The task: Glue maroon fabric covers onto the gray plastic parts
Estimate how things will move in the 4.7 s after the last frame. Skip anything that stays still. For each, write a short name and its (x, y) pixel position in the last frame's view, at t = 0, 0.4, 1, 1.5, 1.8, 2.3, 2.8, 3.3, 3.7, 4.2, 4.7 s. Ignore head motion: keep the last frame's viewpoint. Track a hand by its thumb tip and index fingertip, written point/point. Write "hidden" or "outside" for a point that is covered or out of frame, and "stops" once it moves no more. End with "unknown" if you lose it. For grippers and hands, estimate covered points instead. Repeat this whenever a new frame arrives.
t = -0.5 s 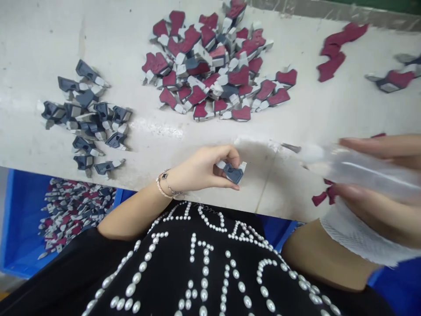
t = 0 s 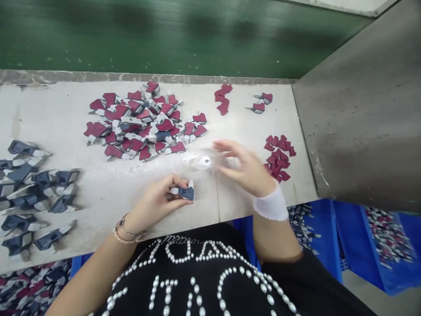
gray and navy plastic part: (185, 192) (185, 192) (183, 191) (179, 193) (185, 193) (187, 193) (187, 199) (190, 203) (192, 202) (190, 204) (189, 207)
maroon fabric cover: hidden (266, 144) (232, 185) (192, 205) (186, 202) (188, 200) (188, 206) (190, 210) (192, 211) (189, 212) (188, 215)
left hand: (191, 200)/(185, 190) (191, 200)/(184, 190) (191, 198)/(180, 188) (187, 200)/(176, 194) (190, 200)/(179, 195) (194, 202)/(186, 199) (195, 213)/(184, 206) (198, 218)/(186, 212) (198, 214)/(189, 214) (196, 217)/(185, 215) (194, 218)/(183, 220)
right hand: (219, 164)/(218, 146) (262, 145)/(265, 142) (227, 188)/(226, 185) (195, 205)/(191, 207) (190, 203)/(194, 204) (192, 195)/(196, 202) (193, 205)/(193, 199) (193, 210)/(188, 203) (194, 204)/(192, 206) (195, 205)/(190, 209) (194, 207)/(197, 214)

